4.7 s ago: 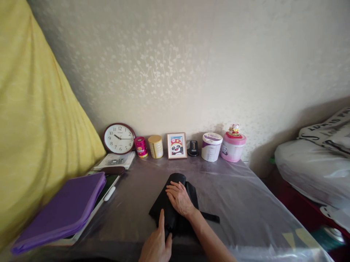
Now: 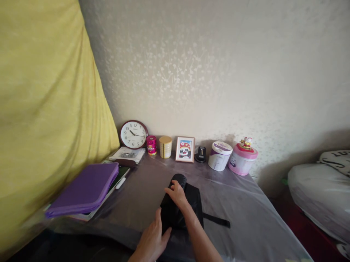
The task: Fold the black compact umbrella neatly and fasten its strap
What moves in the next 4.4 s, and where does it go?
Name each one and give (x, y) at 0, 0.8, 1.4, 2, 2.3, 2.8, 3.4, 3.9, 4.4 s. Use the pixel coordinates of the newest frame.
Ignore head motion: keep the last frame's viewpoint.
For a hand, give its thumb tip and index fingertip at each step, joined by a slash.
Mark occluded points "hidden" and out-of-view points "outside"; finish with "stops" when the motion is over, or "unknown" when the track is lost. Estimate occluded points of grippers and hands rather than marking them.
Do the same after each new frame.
left hand: (167, 227)/(160, 209) (167, 229)/(167, 205) (166, 228)/(162, 208) stops
right hand: (167, 189)/(170, 181) (163, 192)/(163, 188) (168, 200)/(163, 200) (168, 186)/(165, 187) (187, 180)/(185, 176) (202, 200)/(200, 200) (196, 198)/(195, 198) (181, 183)/(180, 183) (169, 183)/(173, 178)

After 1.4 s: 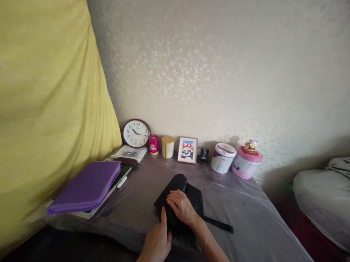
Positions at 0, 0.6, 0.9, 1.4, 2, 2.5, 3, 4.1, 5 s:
right hand: (170, 202)/(165, 202) (170, 187)/(167, 188) (189, 181)/(187, 177) (204, 203)/(202, 203) (198, 201)/(197, 200) (184, 184)/(183, 185) (171, 184)/(175, 179) (167, 194)/(162, 192) (174, 182)/(170, 181)

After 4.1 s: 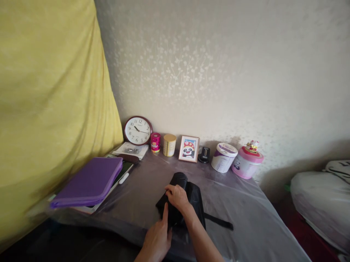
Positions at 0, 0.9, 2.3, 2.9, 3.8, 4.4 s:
right hand: (169, 191)/(164, 189) (176, 180)/(172, 179) (200, 194)/(198, 193) (195, 192)/(194, 191) (174, 182)/(176, 177) (171, 185)/(170, 180)

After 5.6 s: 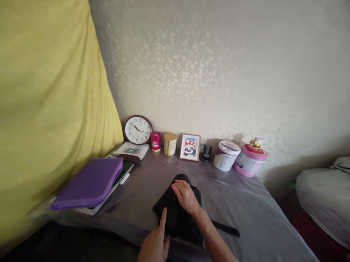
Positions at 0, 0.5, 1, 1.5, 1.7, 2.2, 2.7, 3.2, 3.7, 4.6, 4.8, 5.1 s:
left hand: (166, 237)/(164, 210) (167, 234)/(164, 209) (169, 231)/(165, 207) (168, 227)/(161, 206) (169, 229)/(162, 206) (169, 232)/(164, 208) (167, 231)/(161, 211) (168, 237)/(167, 209) (165, 234)/(167, 210) (167, 233)/(164, 208) (167, 232)/(162, 207) (166, 227)/(159, 207)
right hand: (175, 189)/(171, 187) (199, 187)/(198, 182) (201, 196)/(198, 197) (199, 197)/(198, 203) (197, 194)/(197, 200) (182, 181)/(183, 179) (174, 182)/(177, 178) (170, 190)/(167, 185) (173, 207)/(165, 205) (195, 185)/(194, 181) (202, 194)/(199, 192) (201, 193)/(197, 195)

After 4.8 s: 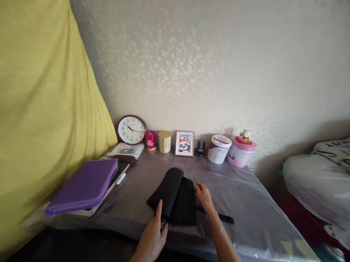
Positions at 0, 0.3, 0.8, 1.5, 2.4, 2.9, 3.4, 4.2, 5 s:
right hand: (197, 186)/(195, 184) (196, 185)/(193, 187) (196, 184)/(194, 191) (178, 173)/(178, 172) (169, 177)/(171, 174) (162, 191)/(160, 194) (159, 203)/(154, 204) (174, 173)/(172, 170) (190, 180)/(188, 187)

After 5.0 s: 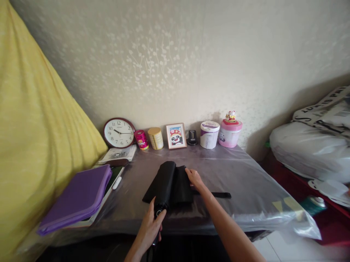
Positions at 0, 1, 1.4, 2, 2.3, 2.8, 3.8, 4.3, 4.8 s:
right hand: (186, 169)/(185, 175) (179, 166)/(178, 169) (171, 166)/(172, 163) (160, 176)/(162, 168) (155, 185)/(155, 187) (157, 192)/(151, 192) (186, 172)/(184, 173) (182, 170)/(183, 174) (184, 173)/(185, 175)

